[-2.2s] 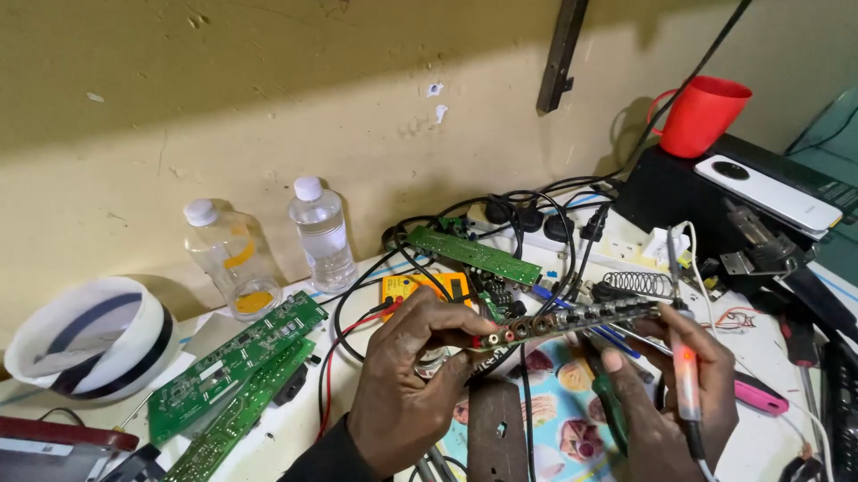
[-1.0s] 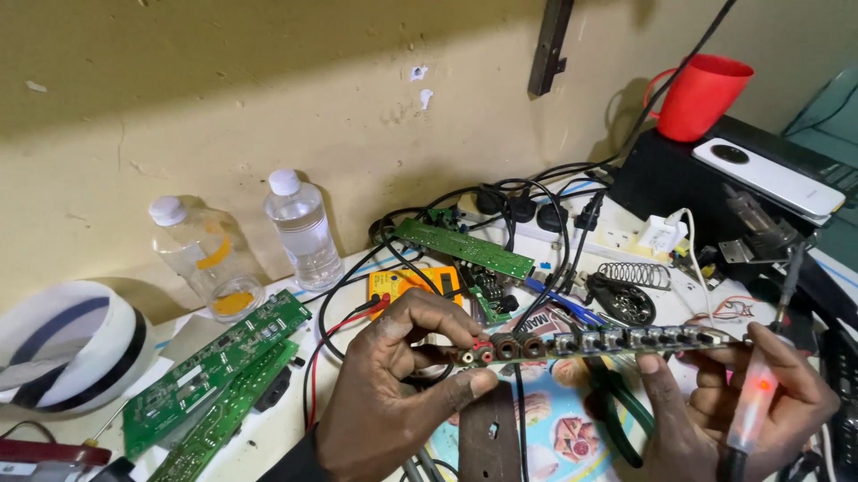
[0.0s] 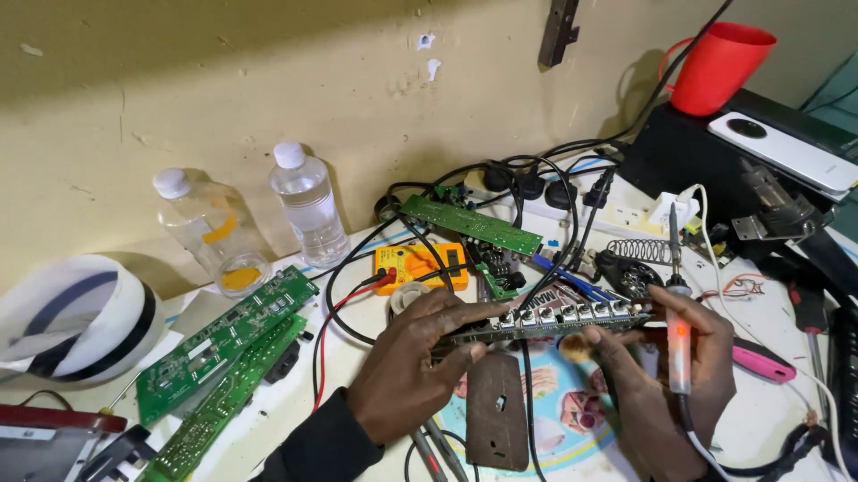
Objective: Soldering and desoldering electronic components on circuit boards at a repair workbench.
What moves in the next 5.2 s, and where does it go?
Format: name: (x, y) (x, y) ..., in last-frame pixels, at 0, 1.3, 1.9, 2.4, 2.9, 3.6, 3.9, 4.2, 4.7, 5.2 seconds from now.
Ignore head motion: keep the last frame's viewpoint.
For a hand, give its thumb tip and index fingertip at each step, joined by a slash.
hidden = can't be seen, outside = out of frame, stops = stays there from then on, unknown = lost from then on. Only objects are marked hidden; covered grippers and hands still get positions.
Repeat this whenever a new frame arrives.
long circuit board with switches and red RCA jacks: (543, 324) (526, 332) (524, 332) (522, 328) (509, 329) (523, 328) stops
soldering iron with glowing translucent handle: (678, 332) (638, 327) (644, 321) (634, 308) (621, 299) (633, 300) (628, 299) stops
left hand: (482, 339)/(509, 297) (491, 331)/(474, 324) (485, 319)/(486, 318) (486, 313)/(484, 312) (479, 312)/(467, 318) (482, 320)/(476, 311) (476, 321)/(480, 309) (477, 321)/(484, 311) (484, 321)/(489, 316) (488, 316)/(480, 322)
right hand: (590, 322)/(666, 292) (560, 336)/(611, 290) (600, 312)/(616, 280) (609, 295)/(608, 279) (573, 297)/(579, 275) (607, 292)/(599, 274) (596, 292)/(594, 275) (603, 289)/(594, 273) (593, 288)/(592, 277) (602, 296)/(588, 281)

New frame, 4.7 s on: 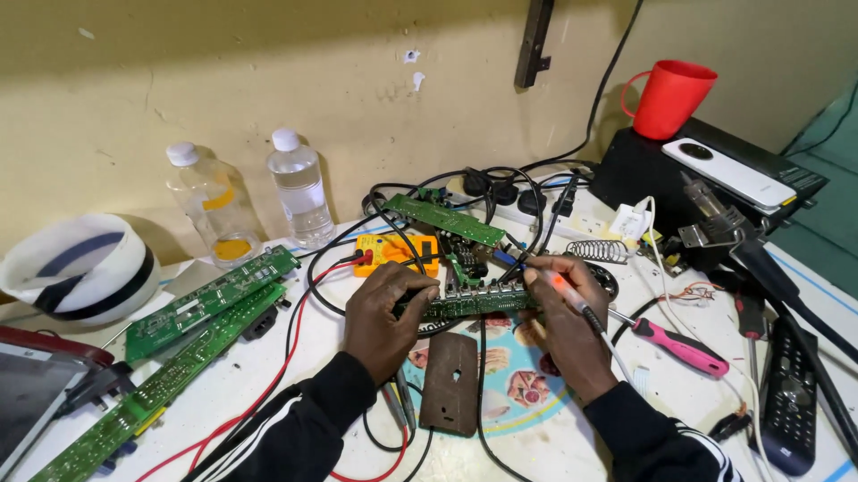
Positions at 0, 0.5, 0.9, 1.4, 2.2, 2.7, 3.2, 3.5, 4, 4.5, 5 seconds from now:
left hand: (433, 289)/(438, 285) (437, 284)/(430, 290) (437, 287)/(431, 295) (437, 286)/(427, 296) (451, 289)/(456, 285) (455, 286)/(454, 286) (453, 287)/(454, 289) (475, 288)/(457, 284) (469, 287)/(473, 290) (486, 283)/(482, 288) (477, 289)/(488, 283)

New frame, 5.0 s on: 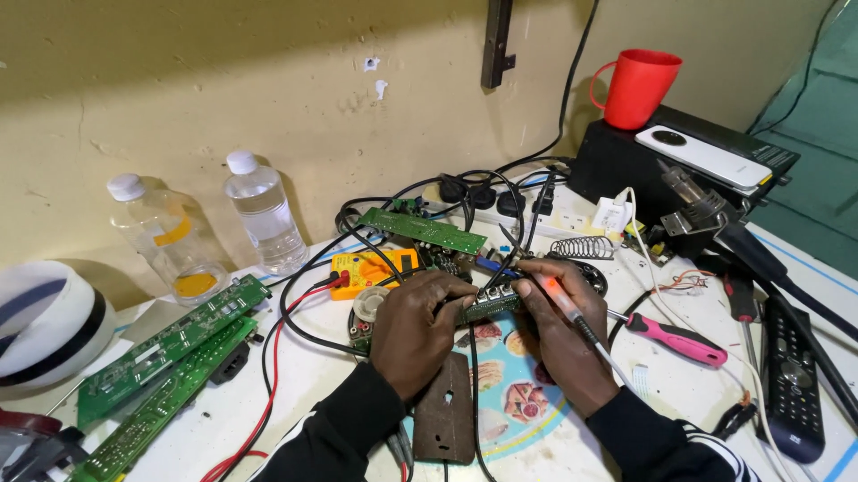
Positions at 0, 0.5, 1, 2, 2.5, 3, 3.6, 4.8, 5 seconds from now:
left hand: (463, 298)/(474, 291) (472, 294)/(466, 284) (482, 287)/(480, 297) (483, 285)/(474, 289) (493, 287)/(493, 287) (493, 288)/(495, 288) (493, 293)/(495, 290) (492, 316)/(496, 284) (491, 315)/(497, 284)

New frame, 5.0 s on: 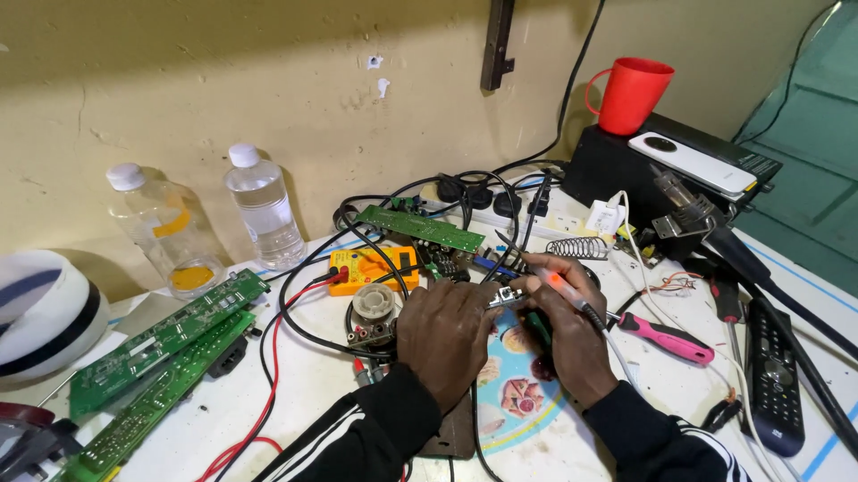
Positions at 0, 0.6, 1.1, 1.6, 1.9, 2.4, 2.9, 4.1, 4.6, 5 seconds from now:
long circuit board with switches and red RCA jacks: (442, 319) (446, 310) (448, 292) (439, 288) (438, 290) (436, 288) (437, 286) (436, 302) (415, 286) (412, 290)
soldering iron with glowing translucent handle: (555, 280) (562, 278) (560, 285) (563, 284) (562, 284) (563, 282) (565, 284) (572, 284) (595, 266) (580, 286)
left hand: (487, 316)/(494, 285) (479, 311)/(504, 255) (477, 252)/(482, 215) (465, 250)/(465, 215) (469, 252)/(449, 208) (466, 251)/(449, 211) (464, 242)/(456, 199) (497, 323)/(523, 249) (520, 321)/(522, 302) (515, 331)/(513, 304)
right hand: (530, 279)/(526, 261) (538, 272)/(533, 256) (537, 277)/(530, 260) (539, 277)/(533, 260) (539, 278)/(532, 259) (539, 277)/(533, 259) (545, 273)/(534, 259) (552, 271)/(537, 261) (595, 273)/(565, 237) (527, 312)/(544, 251)

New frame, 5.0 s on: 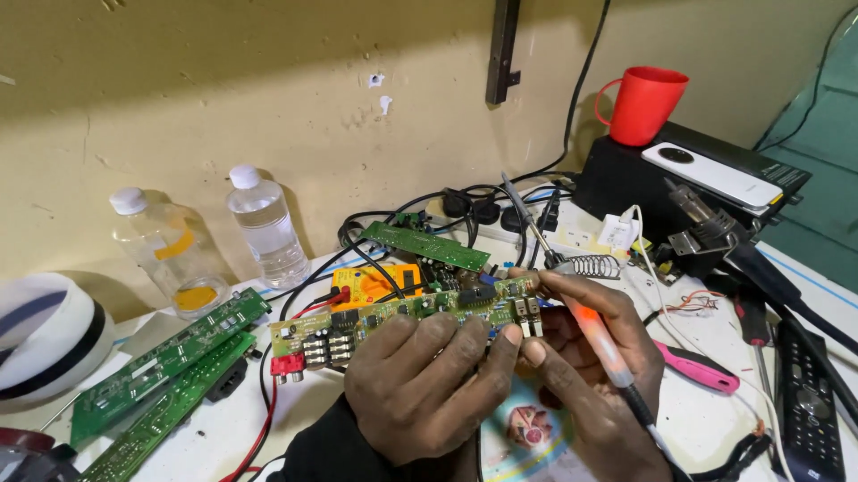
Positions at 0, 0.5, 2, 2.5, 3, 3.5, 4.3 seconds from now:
long circuit board with switches and red RCA jacks: (406, 320) (406, 324) (457, 379) (448, 381) (451, 380) (452, 379) (444, 381)
soldering iron with glowing translucent handle: (587, 316) (590, 328) (600, 320) (555, 339) (555, 342) (555, 343) (576, 327)
left hand: (514, 368)/(513, 336) (512, 351)/(495, 352) (475, 302)/(455, 251) (456, 313)/(452, 254) (458, 316)/(413, 264) (455, 315)/(410, 265) (461, 312)/(443, 273)
right hand: (529, 344)/(548, 277) (522, 349)/(552, 288) (578, 301)/(549, 283) (466, 382)/(523, 297) (467, 380)/(520, 303) (471, 382)/(521, 306) (553, 325)/(558, 277)

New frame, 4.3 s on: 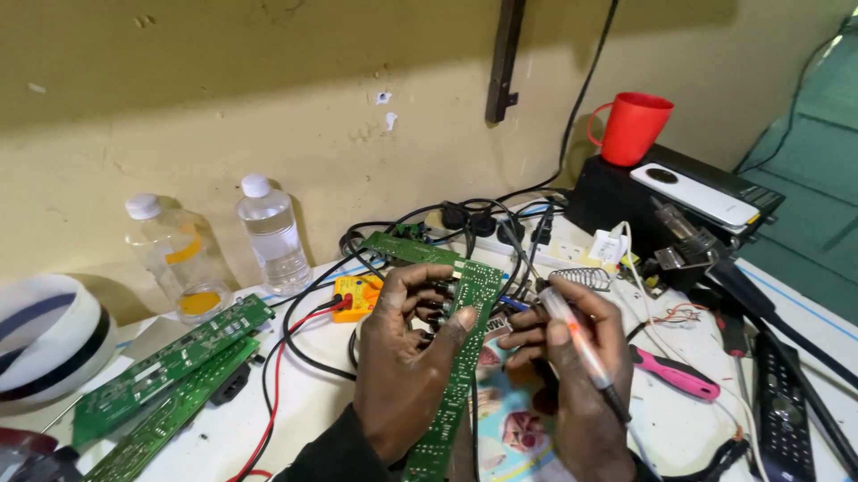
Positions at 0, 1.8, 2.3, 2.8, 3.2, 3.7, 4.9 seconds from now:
long circuit board with switches and red RCA jacks: (452, 375) (387, 377) (394, 377) (393, 371) (392, 373) (392, 373) (397, 380)
soldering iron with glowing translucent handle: (571, 328) (664, 302) stops
clear bottle of liquid with white cap and white label: (272, 236) (271, 214) (594, 354) (589, 370) (594, 368) (593, 367) (257, 236)
left hand: (468, 311)/(451, 276) (412, 354)/(438, 346) (453, 398)/(459, 355) (445, 393)/(457, 368) (444, 386)/(456, 366) (443, 387)/(455, 366) (465, 394)/(470, 356)
right hand: (552, 325)/(555, 282) (238, 220)/(266, 195) (597, 402)/(589, 302) (608, 412)/(600, 334) (616, 413)/(605, 335) (618, 409)/(606, 331) (232, 246)/(277, 186)

